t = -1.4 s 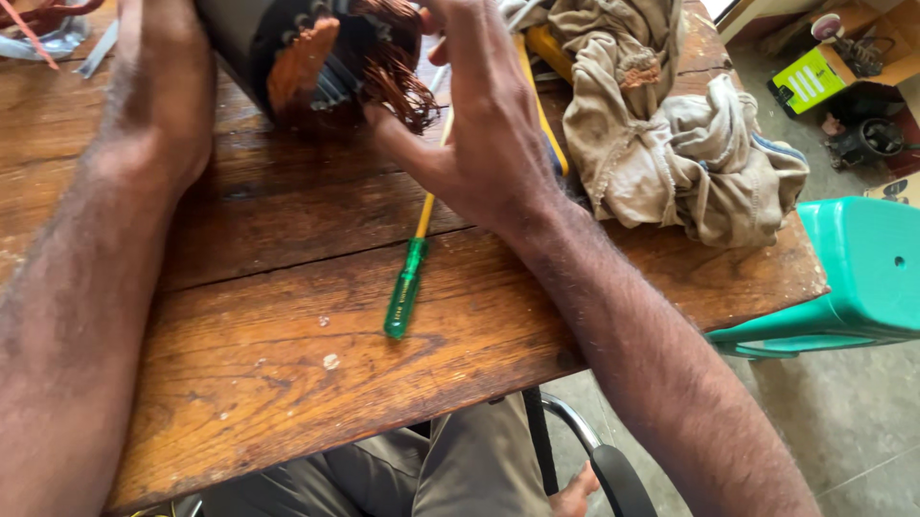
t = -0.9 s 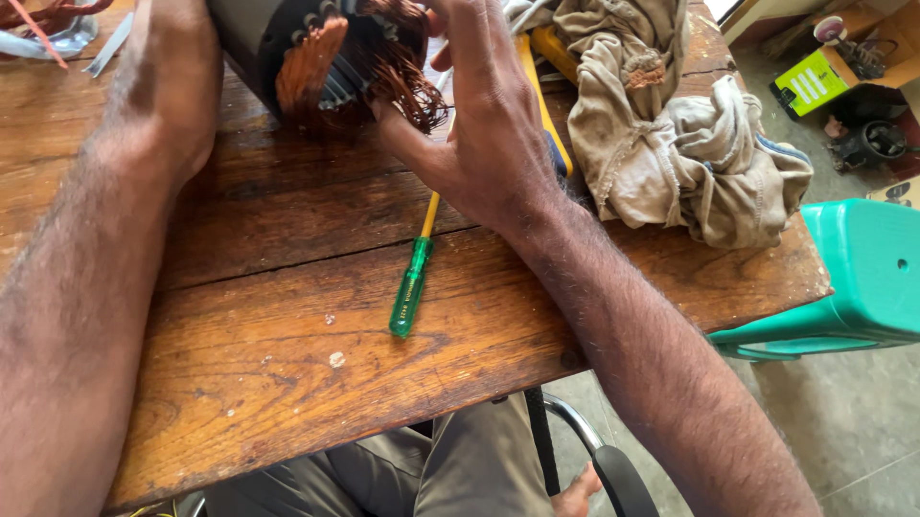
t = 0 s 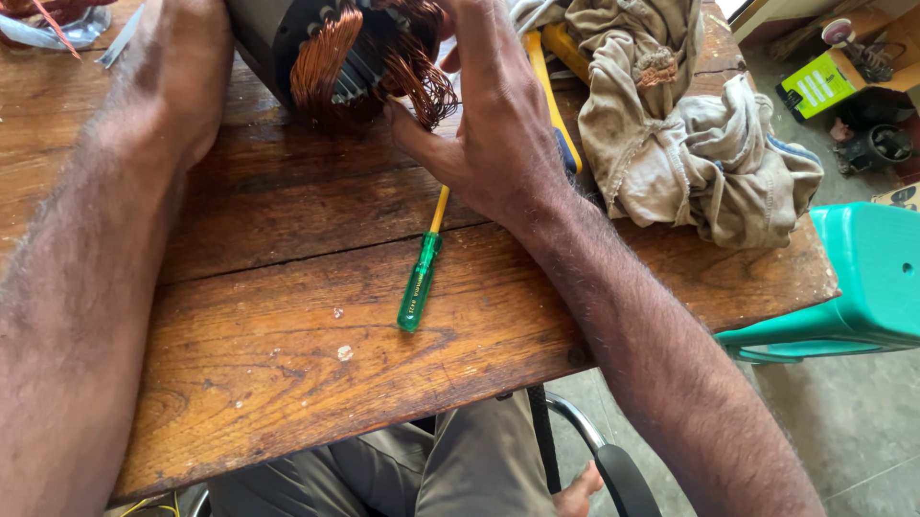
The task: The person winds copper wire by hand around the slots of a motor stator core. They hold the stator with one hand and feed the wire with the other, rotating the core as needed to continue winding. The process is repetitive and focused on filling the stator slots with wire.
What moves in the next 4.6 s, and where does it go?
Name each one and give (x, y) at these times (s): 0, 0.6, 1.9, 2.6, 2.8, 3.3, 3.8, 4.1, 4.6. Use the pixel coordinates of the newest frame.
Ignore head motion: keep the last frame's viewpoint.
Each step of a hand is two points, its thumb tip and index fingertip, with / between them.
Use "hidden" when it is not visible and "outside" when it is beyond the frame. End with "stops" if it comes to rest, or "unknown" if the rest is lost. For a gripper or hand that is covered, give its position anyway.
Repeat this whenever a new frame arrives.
black motor stator with copper windings: (339, 55) (341, 51) (323, 16) outside outside outside outside outside outside
right hand: (405, 107)/outside (405, 109)/outside (389, 101)/outside (391, 92)/outside (401, 87)/outside (396, 84)/outside (372, 92)/outside (387, 102)/(400, 82) (408, 94)/(421, 75)

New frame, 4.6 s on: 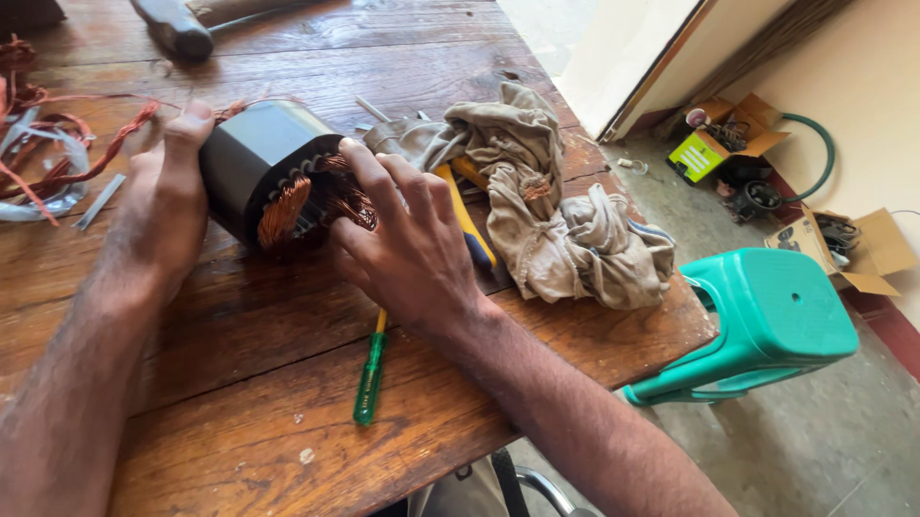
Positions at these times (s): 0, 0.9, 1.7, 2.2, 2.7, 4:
black motor stator with copper windings: (276, 175) (282, 171) (241, 188) (245, 187) (250, 186) (269, 69)
left hand: (184, 105)/(235, 169) (191, 95)/(242, 162) (126, 130)/(187, 213) (115, 132)/(210, 169) (132, 127)/(213, 197) (211, 49)/(198, 69)
right hand: (342, 246)/(350, 234) (362, 232)/(368, 224) (285, 271)/(302, 237) (304, 261)/(325, 247) (311, 253)/(337, 253) (380, 30)/(377, 16)

